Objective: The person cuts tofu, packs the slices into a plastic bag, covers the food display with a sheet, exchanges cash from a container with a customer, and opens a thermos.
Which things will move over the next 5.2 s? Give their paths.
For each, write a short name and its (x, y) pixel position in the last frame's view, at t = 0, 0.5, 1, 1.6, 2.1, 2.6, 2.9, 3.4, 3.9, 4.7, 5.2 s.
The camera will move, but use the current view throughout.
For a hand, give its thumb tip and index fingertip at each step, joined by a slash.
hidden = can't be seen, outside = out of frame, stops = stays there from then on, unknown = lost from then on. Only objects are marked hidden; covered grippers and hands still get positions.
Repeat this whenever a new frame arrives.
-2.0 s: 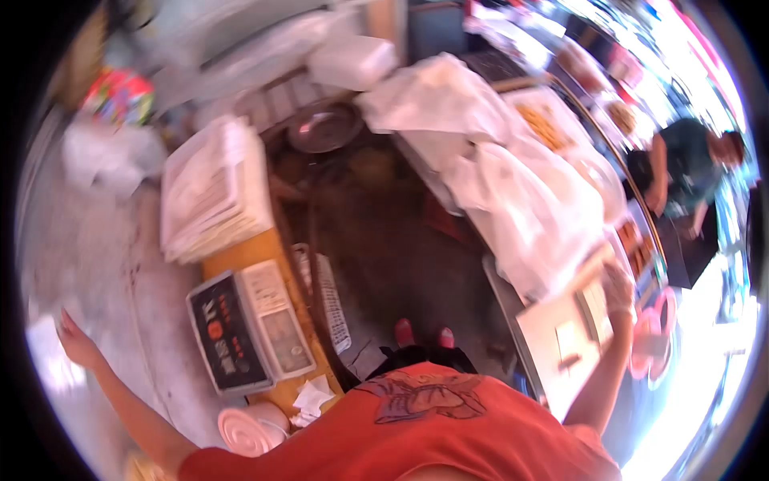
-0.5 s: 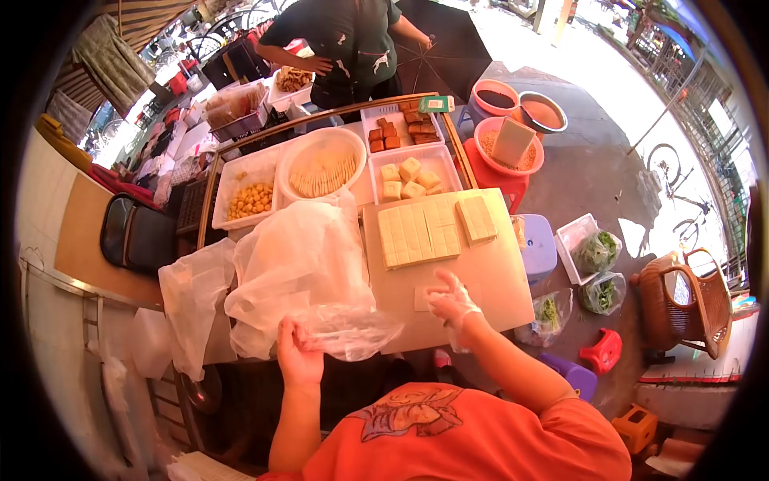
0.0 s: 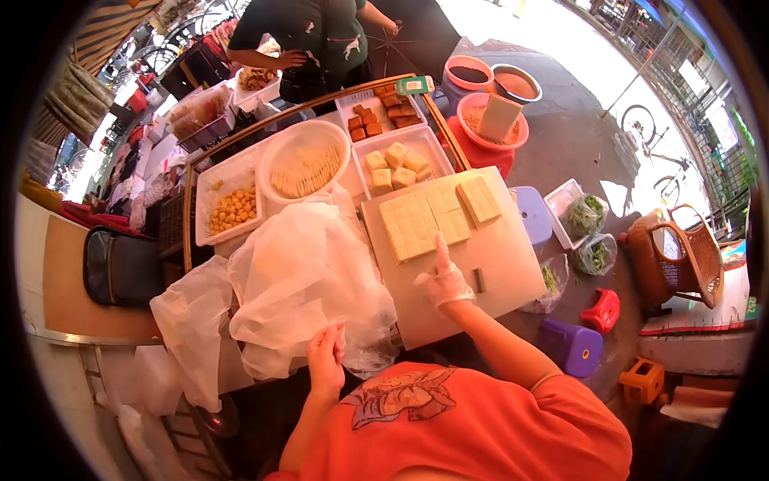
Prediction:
metal cleaver: (473, 281) (473, 281) (473, 281) (473, 281) (473, 281) (473, 281) (473, 281) (473, 281) (473, 281) (473, 281) (457, 285)
clear plastic bag: (369, 343) (387, 310) (384, 305) (388, 306) (385, 307) (394, 320) (399, 314) (375, 314) (388, 298) (335, 294) (393, 319)
left hand: (333, 328)/(341, 325) (403, 318)/(397, 291) (401, 315)/(393, 301) (399, 308)/(394, 300) (399, 304)/(394, 301) (406, 317)/(406, 304) (406, 325)/(410, 310) (324, 302)/(339, 302) (301, 284)/(318, 244) (274, 281)/(313, 240) (410, 333)/(405, 307)
right hand: (425, 278)/(444, 235) (501, 287)/(518, 263) (508, 285)/(519, 262) (512, 281)/(518, 262) unknown

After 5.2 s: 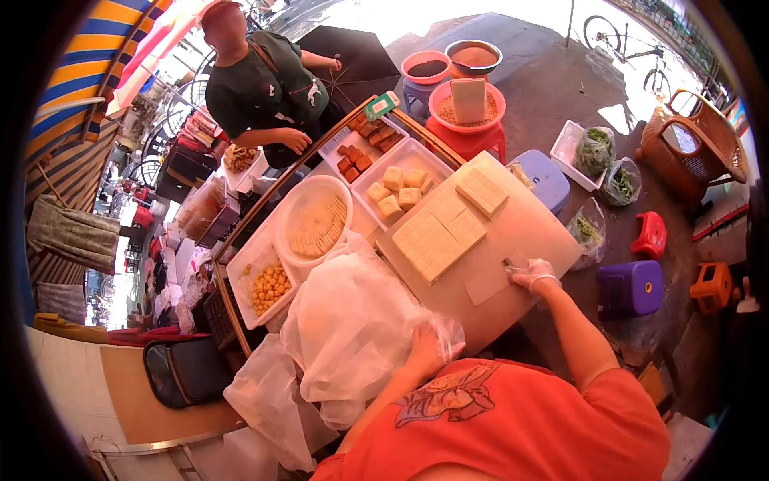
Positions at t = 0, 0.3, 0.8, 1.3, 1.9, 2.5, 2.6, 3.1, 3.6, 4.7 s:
metal cleaver: (491, 281) (489, 282) (492, 282) (491, 282) (492, 281) (490, 281) (490, 281) (489, 281) (491, 280) (558, 250)
clear plastic bag: (441, 338) (443, 333) (443, 334) (443, 334) (444, 335) (443, 336) (437, 337) (420, 313) (444, 333) (443, 334)
left hand: (461, 345)/(450, 322) (463, 344)/(451, 321) (462, 346)/(452, 322) (464, 346)/(452, 322) (464, 346)/(452, 321) (462, 342)/(452, 320) (453, 326)/(454, 313) (420, 303)/(422, 285) (465, 340)/(456, 321) (463, 341)/(456, 325)
right hand: (514, 276)/(525, 263) (514, 276)/(523, 257) (515, 272)/(520, 259) (516, 271)/(524, 258) (516, 270)/(525, 259) (516, 269)/(525, 259) (518, 268)/(524, 259) (518, 272)/(522, 263) (519, 273)/(523, 261) (563, 251)/(571, 247)

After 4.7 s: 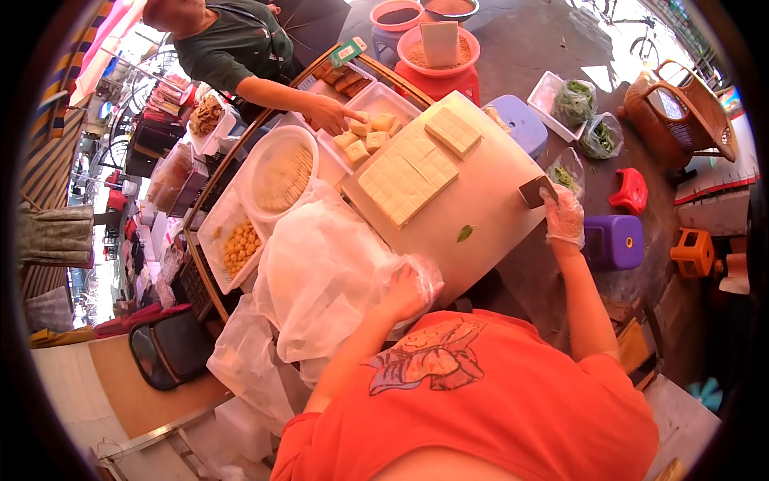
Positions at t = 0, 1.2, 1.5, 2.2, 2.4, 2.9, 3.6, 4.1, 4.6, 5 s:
metal cleaver: (537, 191) (473, 103) (473, 115) (411, 140) (447, 112) (512, 185) (507, 187) (510, 194) (508, 192) (504, 190)
clear plastic bag: (416, 281) (408, 269) (394, 233) (430, 216) (416, 233) (387, 268) (388, 283) (382, 238) (400, 239) (400, 261)
white tofu block: (453, 131) (453, 131) (453, 131) (401, 204) (388, 220) (359, 243) (367, 245) (366, 199) (387, 197) (384, 224)
left hand: (438, 289)/(430, 271) (421, 262)/(419, 245) (341, 210)/(378, 186) (366, 182)/(391, 159) (350, 210)/(374, 183) (328, 242)/(343, 218) (323, 251)/(350, 224) (316, 203)/(346, 177) (342, 196)/(371, 172) (343, 221)/(372, 198)
right hand: (543, 192)/(551, 189) (481, 93)/(482, 95) (480, 102)/(480, 103) (429, 137)/(425, 128) (484, 100)/(482, 95) (536, 193)/(538, 193) (535, 189)/(534, 187) (526, 199)/(526, 200) (527, 201)/(526, 200) (530, 196)/(531, 192)

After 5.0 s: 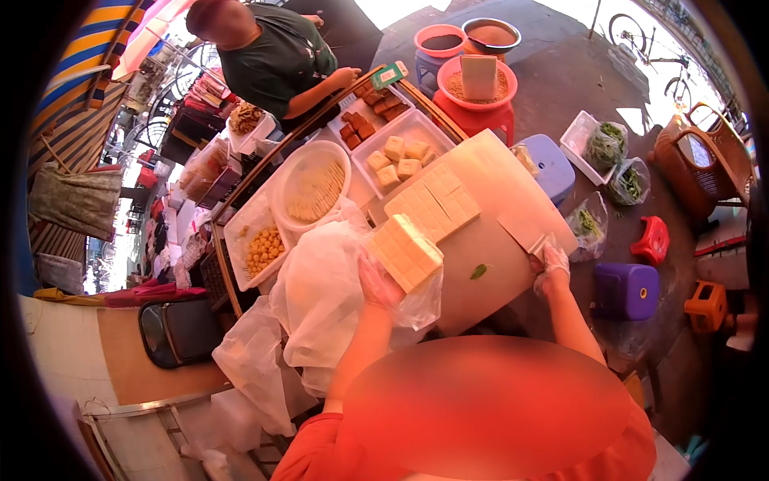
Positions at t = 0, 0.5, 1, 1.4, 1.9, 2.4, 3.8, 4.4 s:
metal cleaver: (523, 233) (463, 266) (455, 258) (466, 256) (403, 259) (481, 262) stops
clear plastic bag: (411, 292) (396, 305) (392, 315) (393, 309) (407, 311) (396, 324) (440, 262) (450, 314)
white tofu block: (404, 253) (376, 267) (370, 280) (377, 269) (398, 292) (407, 292) (431, 282) (447, 363)
white tofu block: (427, 231) (427, 231) (432, 234) (432, 240) (380, 267) (378, 286) (412, 273) (436, 372)
left hand: (364, 247)/(393, 230) (339, 264)/(363, 247) (337, 276)/(359, 260) (329, 262)/(365, 248) (355, 265)/(388, 249) (342, 270)/(394, 258) (398, 282)/(398, 260) (409, 394)/(403, 384)
right hand: (547, 243)/(548, 238) (480, 272)/(488, 265) (465, 260)/(474, 254) (482, 252)/(479, 242) (404, 252)/(424, 240) (481, 235)/(493, 210) (432, 242)/(433, 237) (423, 322)/(419, 325)

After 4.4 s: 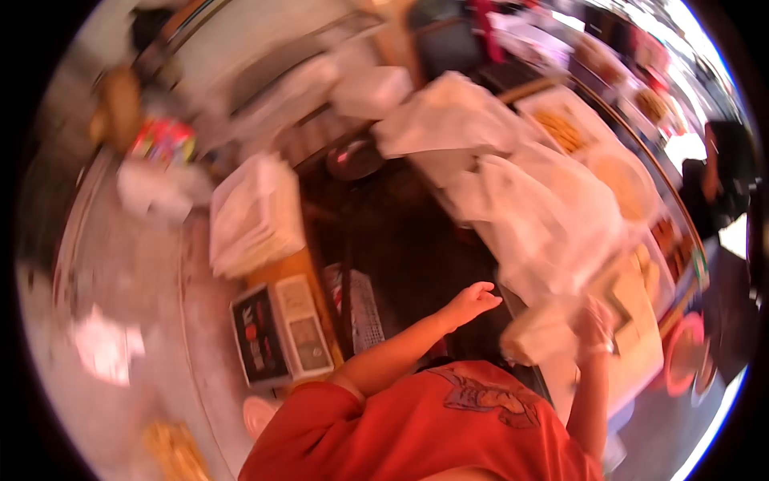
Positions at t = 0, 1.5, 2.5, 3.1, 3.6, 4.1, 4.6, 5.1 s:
clear plastic bag: (543, 328) (600, 306) (600, 306) (600, 306) (600, 306) (600, 306) (600, 306) (594, 300)
clear plastic bag: (106, 346) (442, 242) (608, 289) (604, 313) (613, 255) (611, 274) (586, 257) (562, 261)
white tofu block: (536, 335) (591, 300) stops
white tofu block: (536, 327) (597, 296) stops
left hand: (496, 297)/(494, 287) (442, 221)/(457, 217) (615, 257)/(616, 266) (606, 292)/(604, 303) (630, 208)/(635, 221) (618, 218)/(621, 236) (570, 240)/(577, 234) (561, 224)/(559, 221)
right hand: (579, 311)/(576, 308) (516, 273)/(516, 279) (614, 288)/(620, 291) (609, 331)/(617, 346) (612, 348)/(612, 346) (618, 321)/(618, 317) (585, 292)/(589, 293) (608, 303)/(612, 308)

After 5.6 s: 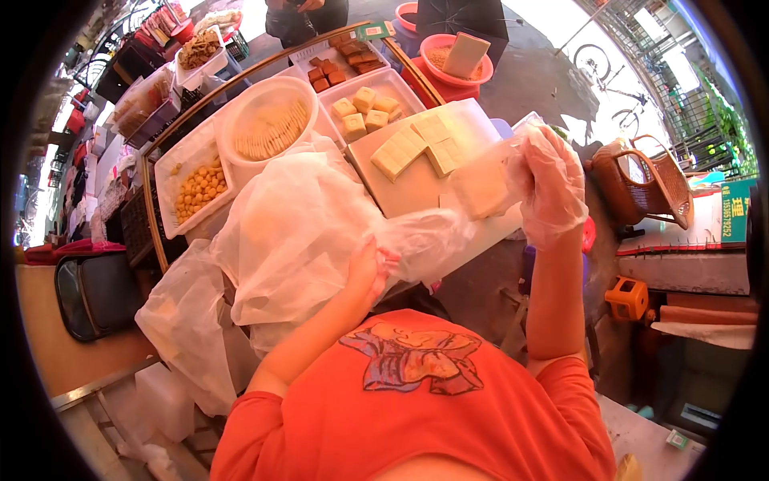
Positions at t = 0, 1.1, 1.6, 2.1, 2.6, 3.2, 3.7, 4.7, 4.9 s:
clear plastic bag: (423, 244) (414, 233) (427, 235) (445, 223) (486, 111) (353, 51) (348, 51) (348, 60) (348, 60)
white tofu block: (484, 192) hidden (429, 238) (445, 195) (466, 128) (351, 56) (348, 54) (349, 64) (349, 64)
white tofu block: (481, 184) hidden (428, 231) (443, 186) (462, 120) (352, 52) (348, 50) (347, 59) (347, 59)
white cover sheet: (304, 231) (304, 231) (304, 231) (304, 231) (304, 231) (304, 231) (304, 231) (330, 218) (374, 202)
left hand: (372, 234)/(380, 238) (395, 226)/(401, 232) (409, 238)/(390, 217) (400, 211)/(404, 206) (372, 57)/(382, 58) (318, 33)/(318, 35) (332, 39)/(328, 51) (283, 255)/(272, 258) (258, 200)/(268, 208)
right hand: (530, 135)/(523, 147) (392, 253)/(398, 247) (451, 220)/(458, 224) (442, 266)/(443, 250) (537, 228)/(537, 225) (527, 209)/(526, 207) (501, 193)/(501, 189) (529, 225)/(528, 222) (539, 233)/(539, 229)

